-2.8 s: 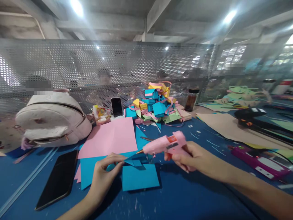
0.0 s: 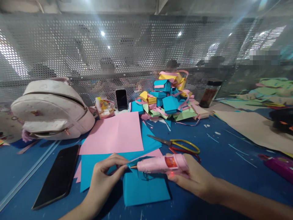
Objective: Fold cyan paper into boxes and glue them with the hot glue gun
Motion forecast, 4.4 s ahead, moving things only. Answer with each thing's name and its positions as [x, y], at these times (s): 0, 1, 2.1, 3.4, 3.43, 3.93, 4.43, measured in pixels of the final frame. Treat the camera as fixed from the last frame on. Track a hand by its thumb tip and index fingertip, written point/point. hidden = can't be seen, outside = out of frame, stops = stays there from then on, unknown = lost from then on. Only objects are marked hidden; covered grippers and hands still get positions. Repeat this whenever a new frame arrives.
pink hot glue gun: [167, 164] [170, 163] [171, 163] [173, 158] [174, 158] [172, 158] [172, 161]
cyan paper box with flap: [146, 186] [141, 181] [138, 181] [135, 179] stops
left hand: [127, 164]/[131, 167] [125, 161]/[126, 164] [124, 159]/[124, 162] [123, 157]/[123, 160] stops
right hand: [169, 180]/[153, 161] [170, 177]/[153, 161] [171, 176]/[152, 161] [171, 172]/[159, 171] [172, 171]/[160, 171] [170, 172]/[157, 172] [171, 173]/[162, 177]

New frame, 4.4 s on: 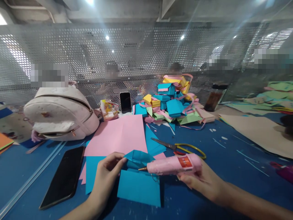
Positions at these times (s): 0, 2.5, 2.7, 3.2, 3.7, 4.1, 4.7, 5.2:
pink hot glue gun: [179, 164] hidden [235, 148] stops
cyan paper box with flap: [139, 182] [141, 180] [144, 184] [155, 204] [158, 199] [157, 205] [160, 218] outside
left hand: [127, 158]/[127, 160] [128, 160]/[128, 162] [130, 162]/[129, 165] [136, 176]/[134, 182] [139, 171]/[138, 177] [140, 180]/[140, 186] [145, 191]/[146, 199] [146, 193]/[146, 203]

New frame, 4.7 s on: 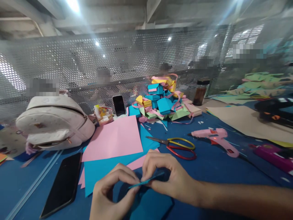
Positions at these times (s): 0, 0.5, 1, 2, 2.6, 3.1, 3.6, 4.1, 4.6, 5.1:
cyan paper box with flap: [150, 203] [151, 205] [150, 205] [148, 198] [149, 199] [147, 194] [146, 192] [148, 199] stops
left hand: [138, 183]/[139, 189] [139, 185]/[138, 193] [138, 186]/[139, 193] [133, 177]/[133, 184] [135, 180]/[134, 188] [131, 173]/[129, 182] [131, 172]/[130, 180] [133, 179]/[133, 187] stops
right hand: [145, 181]/[148, 185] [145, 183]/[148, 187] [145, 182]/[148, 186] [145, 175]/[146, 177] [143, 178]/[147, 180] [143, 168]/[146, 169] [143, 164]/[146, 165] [144, 177]/[145, 176] stops

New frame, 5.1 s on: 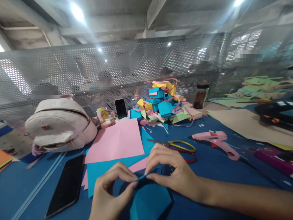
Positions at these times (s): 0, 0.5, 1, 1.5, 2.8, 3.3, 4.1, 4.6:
cyan paper box with flap: [150, 197] [151, 202] [152, 205] [152, 205] [150, 195] [151, 198] [153, 206] [151, 196]
left hand: [136, 178]/[136, 185] [140, 182]/[139, 190] [141, 184]/[140, 192] [142, 185]/[141, 193] [136, 178]/[135, 186] [138, 179]/[137, 188] [142, 184]/[141, 195] [136, 178]/[136, 186]
right hand: [146, 177]/[147, 176] [145, 181]/[146, 182] [146, 183]/[146, 184] [146, 183]/[147, 186] [148, 171]/[148, 171] [147, 177]/[148, 177] [146, 186]/[148, 186] [147, 173]/[149, 174]

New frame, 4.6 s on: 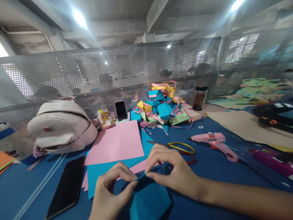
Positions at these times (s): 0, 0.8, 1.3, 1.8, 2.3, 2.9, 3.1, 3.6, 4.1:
cyan paper box with flap: [150, 196] [145, 192] [147, 195] [146, 194] [143, 188] [140, 182] stops
left hand: [136, 178]/[135, 186] [134, 174]/[134, 181] [134, 178]/[134, 185] [134, 175]/[133, 182] [131, 167]/[128, 174] [128, 163]/[126, 169] stops
right hand: [146, 174]/[148, 175] [146, 166]/[147, 168] [146, 170]/[147, 171] [145, 169]/[147, 171] [146, 156]/[149, 159] [146, 152]/[147, 155] stops

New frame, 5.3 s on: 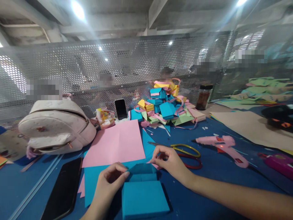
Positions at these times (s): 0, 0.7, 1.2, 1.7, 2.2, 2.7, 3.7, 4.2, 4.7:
right hand: [148, 159]/[154, 162] [149, 155]/[150, 161] [148, 158]/[153, 161] [149, 156]/[153, 162] [149, 157]/[149, 161] [149, 156]/[146, 157] [153, 150]/[163, 163] [149, 158]/[150, 163] [148, 158]/[151, 163]

